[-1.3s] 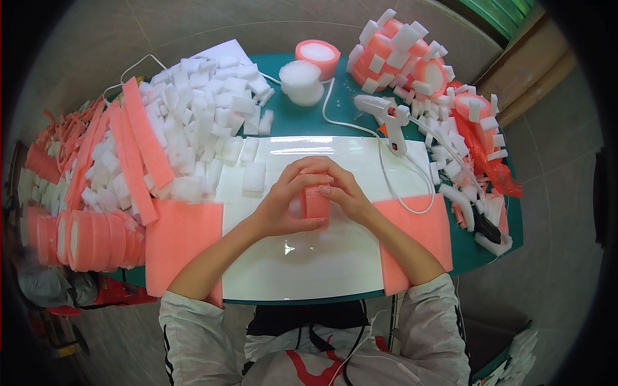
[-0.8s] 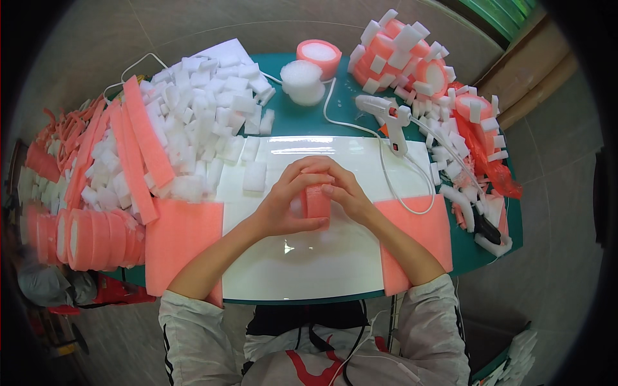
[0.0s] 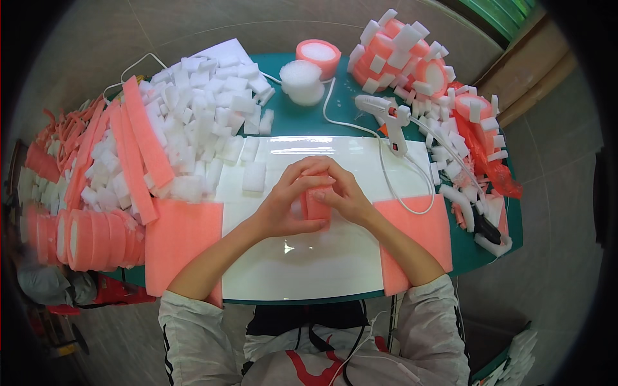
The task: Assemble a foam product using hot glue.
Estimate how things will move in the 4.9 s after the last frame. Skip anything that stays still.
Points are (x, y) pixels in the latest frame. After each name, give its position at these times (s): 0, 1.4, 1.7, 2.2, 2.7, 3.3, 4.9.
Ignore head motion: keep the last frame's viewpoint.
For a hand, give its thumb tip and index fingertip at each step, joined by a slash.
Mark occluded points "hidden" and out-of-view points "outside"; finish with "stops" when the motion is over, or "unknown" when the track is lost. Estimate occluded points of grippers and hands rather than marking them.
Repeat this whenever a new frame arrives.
right hand: (315, 195)/(308, 175) (320, 191)/(307, 174) (320, 188)/(309, 174) (313, 198)/(308, 177) (316, 191)/(307, 175) (321, 184)/(305, 172) (317, 188)/(306, 174)

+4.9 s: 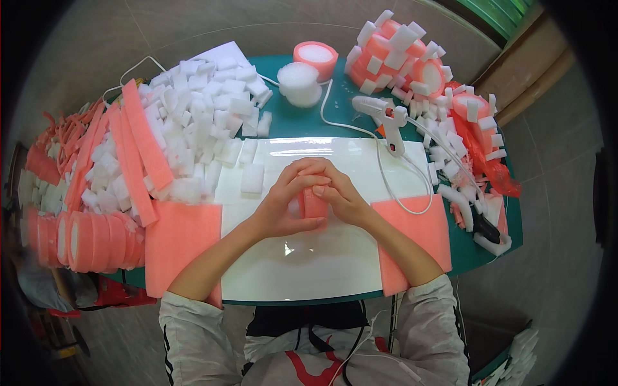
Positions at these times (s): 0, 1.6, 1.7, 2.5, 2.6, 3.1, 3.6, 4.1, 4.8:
pink foam ring with white foam disc: (313, 198) (314, 198) (313, 198) (310, 198) (310, 197) (303, 185) (312, 179) (318, 186) (321, 193)
left hand: (322, 221)/(327, 183) (320, 219)/(330, 183) (321, 219)/(329, 183) (316, 210)/(324, 184) (316, 208)/(324, 184) (297, 181)/(300, 156) (286, 169)/(291, 148) (315, 228)/(304, 151) (317, 233)/(311, 159)
right hand: (316, 189)/(305, 176) (315, 192)/(306, 178) (317, 189)/(306, 177) (313, 199)/(301, 172) (313, 197)/(301, 172) (310, 203)/(312, 156) (330, 172)/(321, 152) (346, 157)/(327, 148) (351, 159)/(325, 154)

